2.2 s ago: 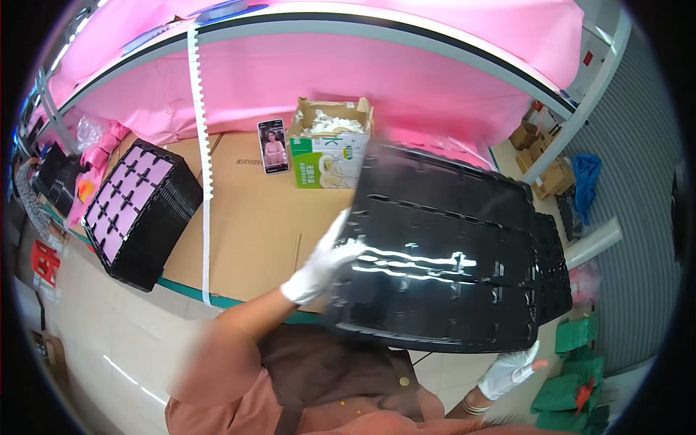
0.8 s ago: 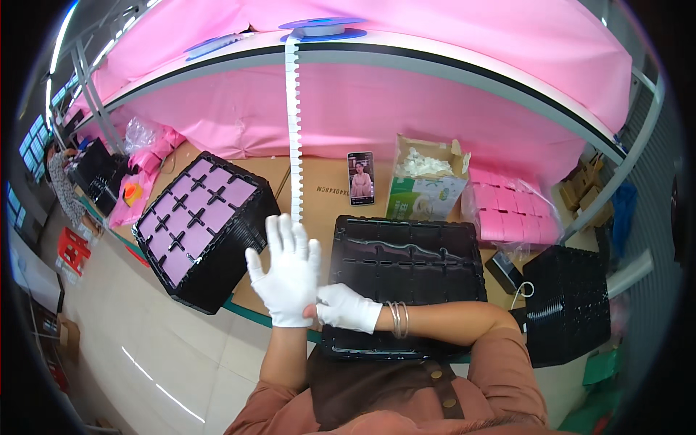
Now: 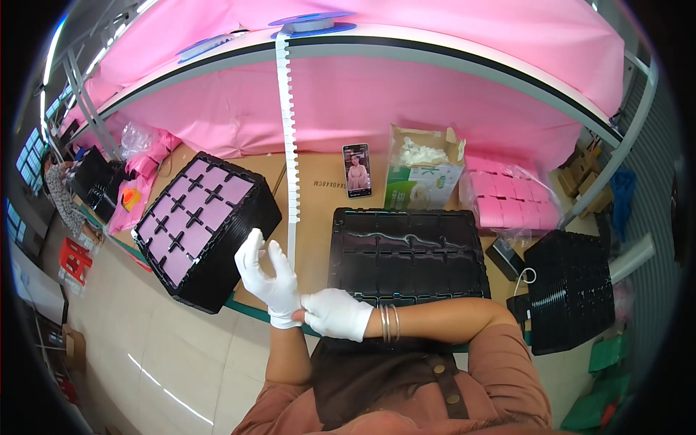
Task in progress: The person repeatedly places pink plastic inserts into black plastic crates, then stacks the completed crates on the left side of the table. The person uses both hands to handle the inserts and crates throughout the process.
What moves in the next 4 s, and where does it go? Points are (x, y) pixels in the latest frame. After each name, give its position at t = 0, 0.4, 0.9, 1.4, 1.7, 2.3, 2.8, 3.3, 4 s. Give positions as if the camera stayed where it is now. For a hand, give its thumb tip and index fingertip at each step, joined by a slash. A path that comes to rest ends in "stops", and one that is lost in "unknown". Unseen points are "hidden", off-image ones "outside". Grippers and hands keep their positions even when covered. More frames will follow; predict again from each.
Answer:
white strip of adhesive tabs: (290, 158) (290, 158) (301, 146) (306, 152) (312, 160) (301, 170) (292, 156) (290, 165) (282, 172)
left hand: (274, 245)/(256, 231) (299, 216)/(276, 199) (329, 262)/(326, 264) (323, 302)/(318, 303) (314, 313)/(309, 317) (294, 304)/(299, 305) (305, 259)/(313, 249) (295, 250)/(302, 248) (291, 259)/(298, 258)
right hand: (296, 314)/(309, 314) (315, 303)/(324, 301) (320, 64)/(320, 45) (327, 25)/(325, 24) (305, 30)/(313, 18) (370, 88)/(362, 74) (318, 264)/(319, 260) (338, 249)/(342, 244) (363, 224)/(366, 214)

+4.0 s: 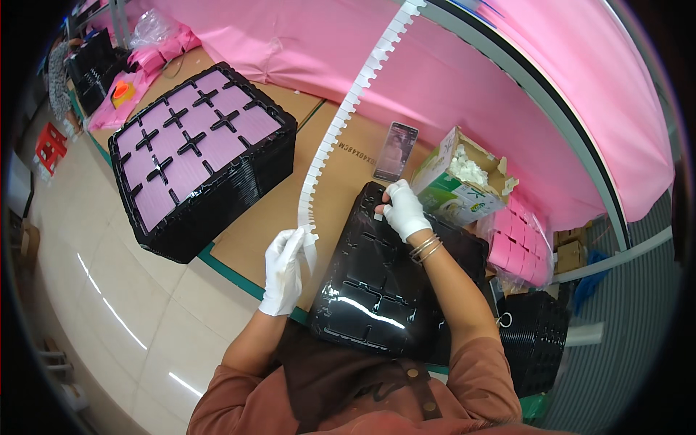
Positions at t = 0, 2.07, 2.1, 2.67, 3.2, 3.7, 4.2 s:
white strip of adhesive tabs: (335, 130) (339, 164) (338, 165) (370, 159) (371, 156) (403, 170) (373, 167)
left hand: (298, 232)/(306, 233) (341, 265)/(344, 270) (339, 264)/(344, 271) (342, 260)/(344, 263) (336, 262)/(337, 264) (385, 293)/(382, 294) (376, 288)/(380, 284)
right hand: (380, 212)/(387, 203) (352, 278)/(354, 274) (352, 278)/(353, 277) (484, 251)/(485, 249) (464, 257)/(473, 250) (389, 300)/(391, 288) (378, 307)/(379, 303)

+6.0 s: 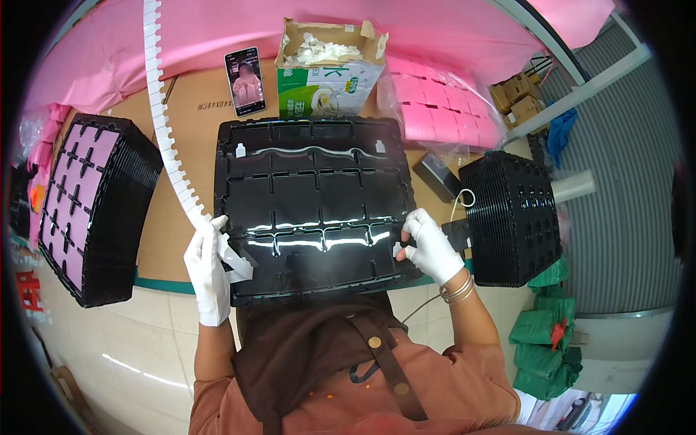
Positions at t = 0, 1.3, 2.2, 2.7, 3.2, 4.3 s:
white strip of adhesive tabs: (160, 125) (153, 122) (142, 104) (141, 104) (112, 121) (112, 154)
left hand: (210, 228)/(222, 220) (213, 231)/(226, 224) (216, 232)/(231, 228) (218, 230)/(232, 225) (170, 239)/(186, 232) (177, 252)/(188, 245)
right hand: (401, 253)/(408, 238) (405, 162)/(408, 165) (387, 147)/(388, 143) (395, 47)/(396, 47) (252, 143)/(252, 143) (340, 43)/(338, 35)

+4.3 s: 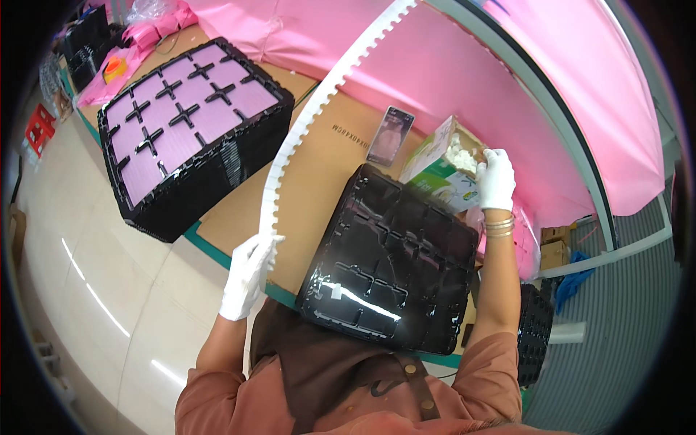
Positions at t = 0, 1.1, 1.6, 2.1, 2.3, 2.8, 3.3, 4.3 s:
white strip of adhesive tabs: (302, 125) (291, 149) (371, 108) stops
pink foam insert sheet: hidden hidden (508, 233) (506, 236) (511, 231) (479, 283) (413, 273) (448, 264)
left hand: (269, 241)/(279, 240) (265, 247)/(274, 248) (234, 240)/(225, 221) (288, 212)/(287, 193) (430, 233)/(427, 230) (459, 252)/(457, 252) (382, 251)/(378, 216) (385, 264)/(377, 210)
right hand: (483, 163)/(483, 155) (405, 259)/(404, 256) (503, 224)/(502, 225) (484, 235)/(486, 234) (513, 235)/(513, 238) (478, 294)/(479, 285) (454, 272)/(457, 271) (500, 265)/(491, 255)

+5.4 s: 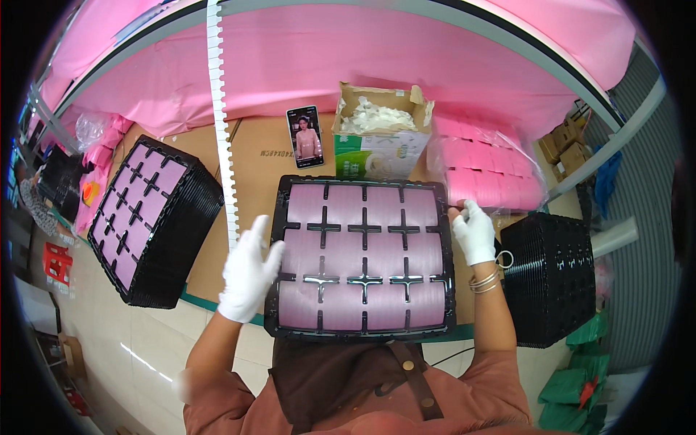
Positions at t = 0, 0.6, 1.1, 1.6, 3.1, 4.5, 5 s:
black plastic tray: (362, 257) (364, 256) (361, 259) (362, 256) (147, 197) (135, 209) (141, 209)
white strip of adhesive tabs: (222, 136) (222, 136) (222, 136) (222, 136) (222, 136) (222, 136) (211, 169)
pink foam insert sheet: (362, 257) (364, 255) (362, 257) (362, 256) (145, 197) (134, 208) (140, 208)
left hand: (279, 247)/(261, 216) (304, 184)/(306, 188) (313, 307)/(304, 302) (341, 339)/(335, 329) (116, 268)/(112, 262) (219, 157)/(208, 137) (245, 257)/(251, 259)
right hand: (451, 212)/(460, 206) (436, 190)/(433, 187) (417, 297)/(423, 307) (386, 327)/(390, 323) (404, 306)/(405, 297) (404, 309)/(403, 305) (395, 294)/(394, 293)

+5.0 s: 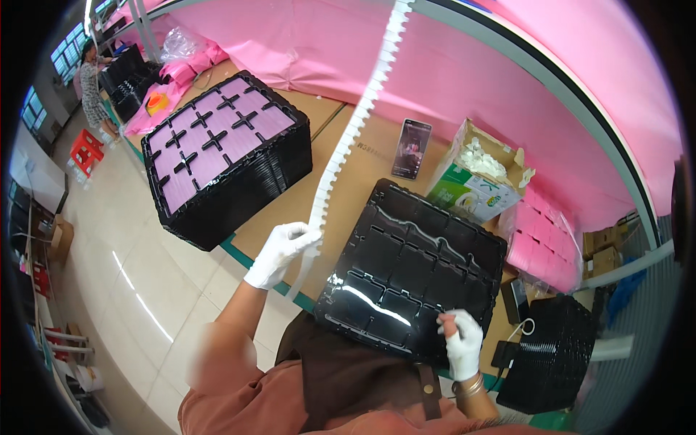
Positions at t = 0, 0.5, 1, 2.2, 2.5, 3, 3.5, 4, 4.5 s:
white strip of adhesive tabs: (348, 141) (333, 135) (313, 126) (325, 136) (307, 142) (309, 154) (332, 143) (335, 129) (347, 123)
left hand: (321, 236)/(323, 239) (349, 243)/(352, 243) (316, 230)/(320, 234) (326, 231)/(334, 231) (307, 231)/(314, 232) (317, 241)/(326, 238) (345, 249)/(360, 252) (332, 235)/(346, 243) (344, 237)/(354, 244)
right hand: (444, 320)/(441, 320) (353, 264)/(356, 258) (405, 210)/(407, 206) (347, 275)/(350, 269) (359, 302)/(365, 297) (358, 306)/(368, 289) (358, 273)/(362, 270) (497, 258)/(496, 256) (486, 258)/(497, 250)

